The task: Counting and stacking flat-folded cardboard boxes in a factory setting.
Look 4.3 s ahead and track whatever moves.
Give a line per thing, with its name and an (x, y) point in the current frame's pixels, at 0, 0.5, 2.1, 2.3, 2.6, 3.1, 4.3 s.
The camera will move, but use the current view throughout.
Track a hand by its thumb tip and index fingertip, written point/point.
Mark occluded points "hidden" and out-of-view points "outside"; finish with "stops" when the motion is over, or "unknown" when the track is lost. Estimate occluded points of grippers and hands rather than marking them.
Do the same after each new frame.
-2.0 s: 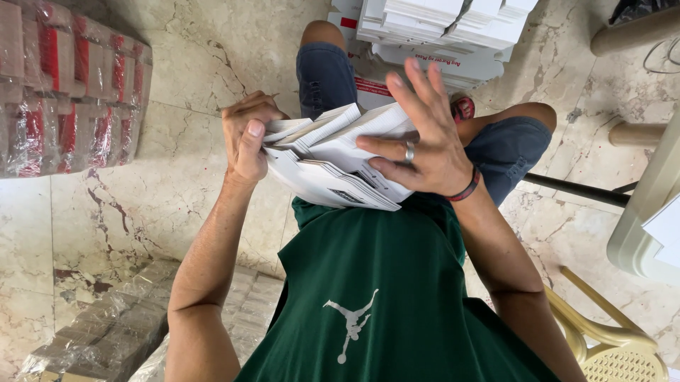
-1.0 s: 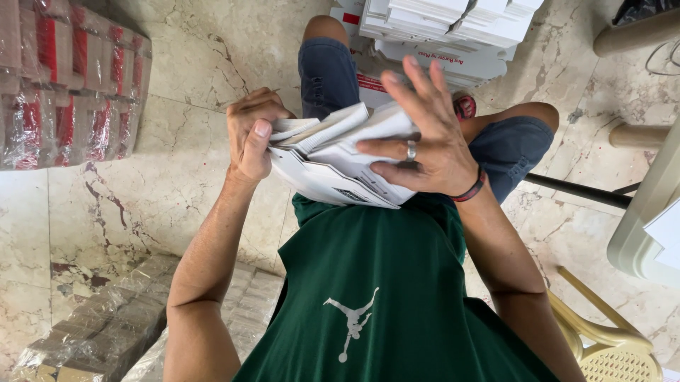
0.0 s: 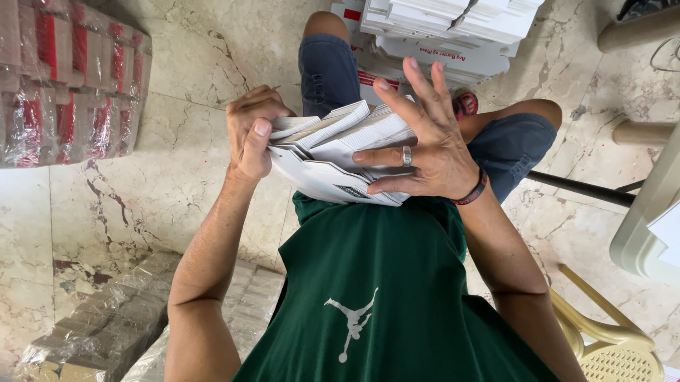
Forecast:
bundle of flat white boxes: (338, 155) (334, 145) hidden (492, 23) outside outside outside
left hand: (266, 119)/(295, 129) (264, 109)/(270, 109) unknown
right hand: (366, 189)/(351, 154) (369, 151)/(365, 133) outside outside outside outside outside

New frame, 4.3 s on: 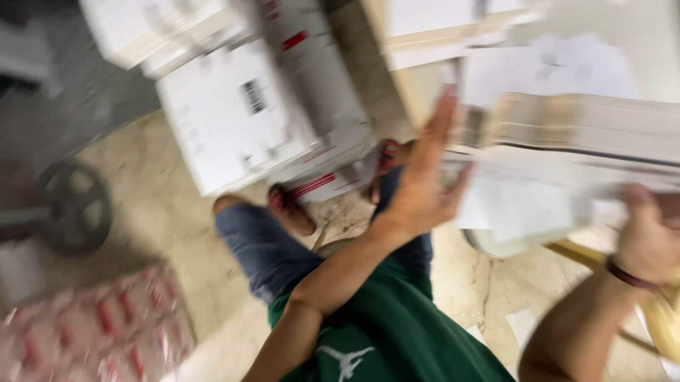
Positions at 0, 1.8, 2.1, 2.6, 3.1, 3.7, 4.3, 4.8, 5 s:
bundle of flat white boxes: (574, 143) (147, 142) (157, 182) (199, 118) (204, 111) (207, 114) (211, 132) (230, 123) (230, 126)
left hand: (473, 160)/(449, 100) (51, 170)/(59, 105) (103, 220)/(119, 200) (156, 141)/(167, 145) (152, 125)/(169, 126) (171, 121)/(187, 128) (171, 176)/(168, 157) (252, 186)/(214, 167) (253, 186)/(215, 172)
right hand: (625, 188)/outside (392, 192)/(395, 151) (302, 118)/(299, 105) (235, 92)/(238, 77) (237, 63)/(264, 73) (219, 70)/(256, 82) (238, 95)/(261, 91) (243, 106)/(271, 90) (238, 110)/(283, 95)

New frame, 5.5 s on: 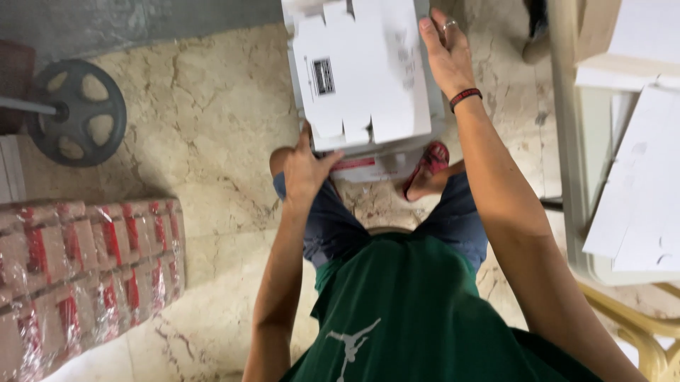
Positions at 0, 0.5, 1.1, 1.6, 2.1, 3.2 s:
left hand: (343, 156)/(305, 126) (351, 152)/(307, 127) (354, 147)/(309, 127) (345, 149)/(309, 129) (322, 133)/(322, 119) (455, 155)/(450, 106)
right hand: (422, 22)/(431, 17) outside/(356, 8) (303, 2)/(349, 10) outside/(342, 11) (435, 67)/(459, 37) (604, 168)/(608, 140)

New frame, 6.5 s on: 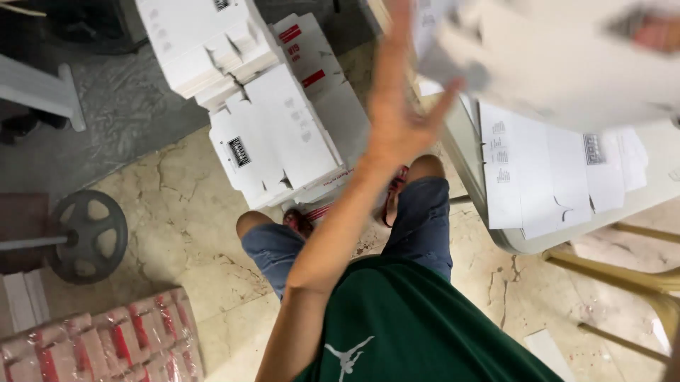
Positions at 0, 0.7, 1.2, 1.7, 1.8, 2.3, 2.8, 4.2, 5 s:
bundle of flat white boxes: (563, 58) (571, 122) (371, 176) (332, 246) (329, 250) (325, 282) (308, 289) (296, 288) (290, 291)
left hand: (459, 73)/(403, 13) (473, 149)/(446, 85) (351, 194)/(338, 186) (314, 243)/(304, 222) (307, 257)/(293, 236) (262, 247)/(285, 265) (247, 254)/(267, 276) (218, 275)/(250, 294) (218, 275)/(250, 295)
right hand: outside/(634, 19) (606, 129)/(602, 88) (430, 151)/(457, 134) (335, 202)/(353, 198) (329, 216)/(351, 211) (302, 275)/(331, 251) (291, 287)/(314, 257) (328, 272)/(312, 263) (312, 301)/(296, 284)

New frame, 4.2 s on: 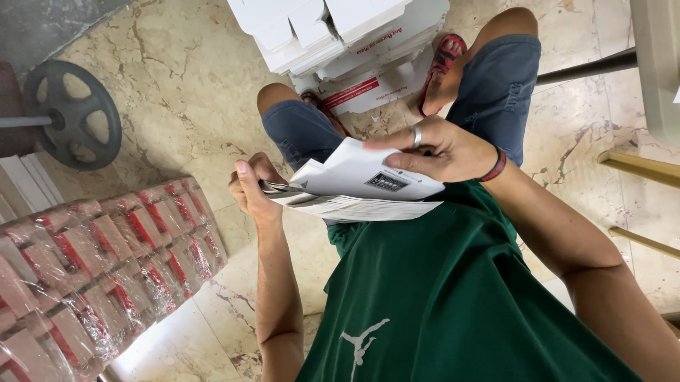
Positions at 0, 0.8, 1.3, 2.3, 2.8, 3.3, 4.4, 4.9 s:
bundle of flat white boxes: (356, 186) (356, 189) (353, 190) (348, 188) (348, 189) (347, 188) (344, 187) (334, 181)
left hand: (238, 164)/(280, 190) (237, 164)/(282, 191) (240, 163)/(282, 190) (240, 161)/(282, 186) (241, 162)/(281, 187) (240, 163)/(279, 187) (242, 163)/(278, 189) (245, 162)/(268, 168)
right hand: (394, 165)/(372, 152) (384, 205)/(362, 180) (387, 214)/(359, 181) (376, 206)/(354, 182) (380, 166)/(354, 166) (375, 210)/(349, 181) (366, 211)/(344, 186) (382, 196)/(349, 179)

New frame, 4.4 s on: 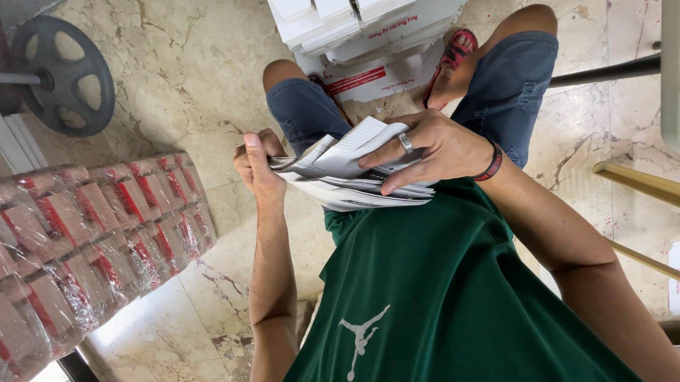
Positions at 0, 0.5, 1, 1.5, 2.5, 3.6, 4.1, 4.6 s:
bundle of flat white boxes: (354, 170) (343, 163) (378, 149) (386, 149) outside outside outside outside
single flat white box: hidden hidden (343, 208) outside outside stops
left hand: (248, 136)/(283, 167) (251, 136)/(273, 145) (320, 152)/(311, 117) (339, 157)/(334, 144) outside outside outside (307, 22)/outside
right hand: (377, 194)/(357, 166) (396, 180)/(362, 160) (415, 231)/(389, 212) outside outside outside outside outside

